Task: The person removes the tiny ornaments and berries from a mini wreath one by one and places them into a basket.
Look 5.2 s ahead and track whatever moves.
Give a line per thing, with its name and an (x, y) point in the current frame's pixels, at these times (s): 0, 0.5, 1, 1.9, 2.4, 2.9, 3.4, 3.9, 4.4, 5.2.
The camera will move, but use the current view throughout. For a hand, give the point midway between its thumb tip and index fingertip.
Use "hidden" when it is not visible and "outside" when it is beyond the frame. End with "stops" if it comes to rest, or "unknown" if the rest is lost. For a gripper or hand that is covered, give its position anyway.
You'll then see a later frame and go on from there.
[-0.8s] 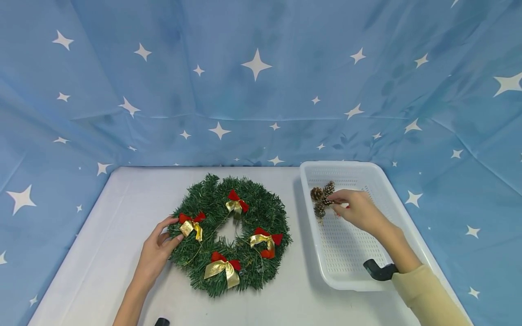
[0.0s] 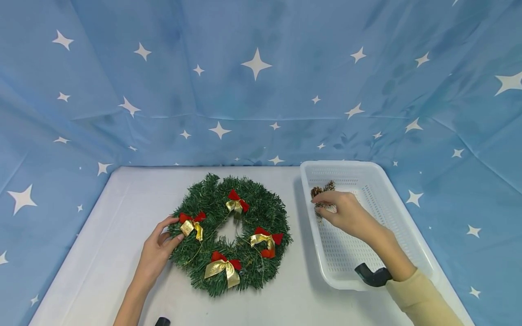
small red berry ornament: (268, 254) (268, 254) (268, 254) (268, 254) (268, 254) hidden hidden hidden hidden (271, 242)
right hand: (320, 206) (305, 213) (292, 223) (269, 240) (263, 249) (263, 255) (266, 257) (269, 257) (266, 257) (272, 245)

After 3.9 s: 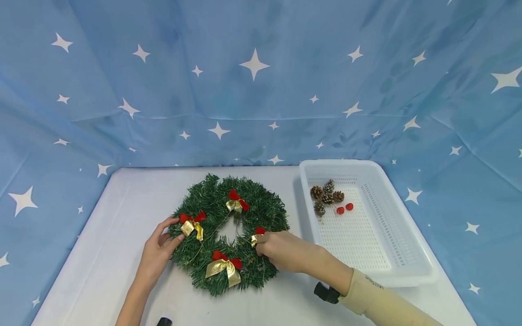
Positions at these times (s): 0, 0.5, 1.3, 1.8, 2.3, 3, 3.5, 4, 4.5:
small red berry ornament: hidden hidden (272, 241) (279, 230) (290, 221) (314, 213) (324, 209) (332, 207) (332, 214)
right hand: (269, 256) (266, 256) (272, 244) (281, 235) (293, 225) (315, 216) (329, 210) (334, 208) (334, 214)

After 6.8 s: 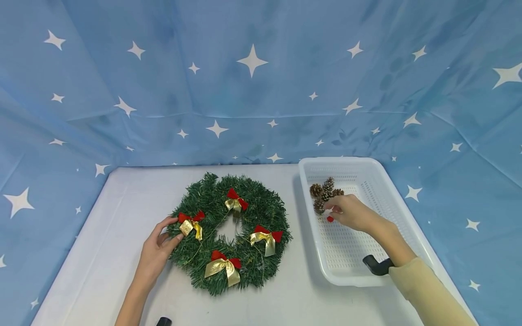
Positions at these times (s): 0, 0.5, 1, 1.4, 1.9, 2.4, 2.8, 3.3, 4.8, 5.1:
right hand: (332, 212) (328, 212) (320, 213) (309, 212) (290, 210) (276, 210) (266, 212) (254, 212) (222, 241) (218, 248)

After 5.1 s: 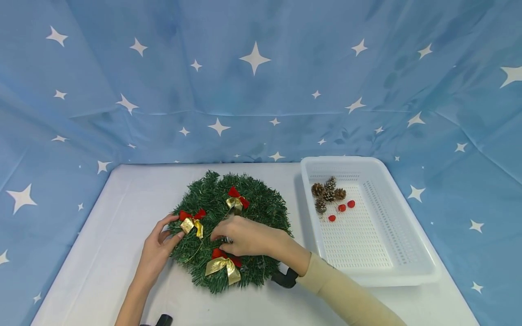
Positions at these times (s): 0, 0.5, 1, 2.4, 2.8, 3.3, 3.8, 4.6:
small red berry ornament: (217, 254) (217, 254) (216, 253) (233, 239) (246, 233) (265, 224) (283, 216) (323, 202)
right hand: (219, 246) (216, 254) (217, 259) (235, 242) (247, 238) (267, 228) (286, 220) (326, 206)

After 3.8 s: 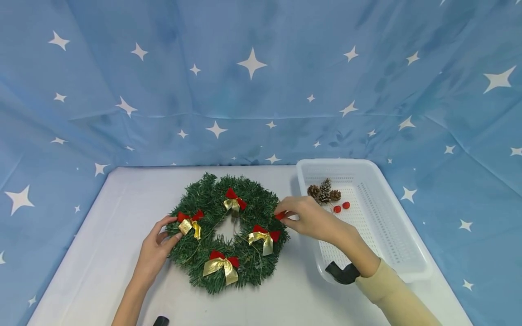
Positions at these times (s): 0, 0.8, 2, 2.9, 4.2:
small red berry ornament: (280, 216) (318, 203) (330, 207) (327, 210) (326, 212)
right hand: (283, 220) (321, 206) (331, 210) (327, 214) (329, 209)

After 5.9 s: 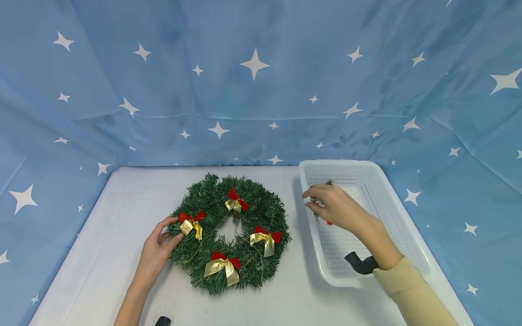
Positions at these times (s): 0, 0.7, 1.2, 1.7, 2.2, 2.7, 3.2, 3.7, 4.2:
right hand: (310, 203) (287, 201) (268, 204) (252, 205) (235, 207) (216, 211) (201, 217) (188, 219) (184, 220)

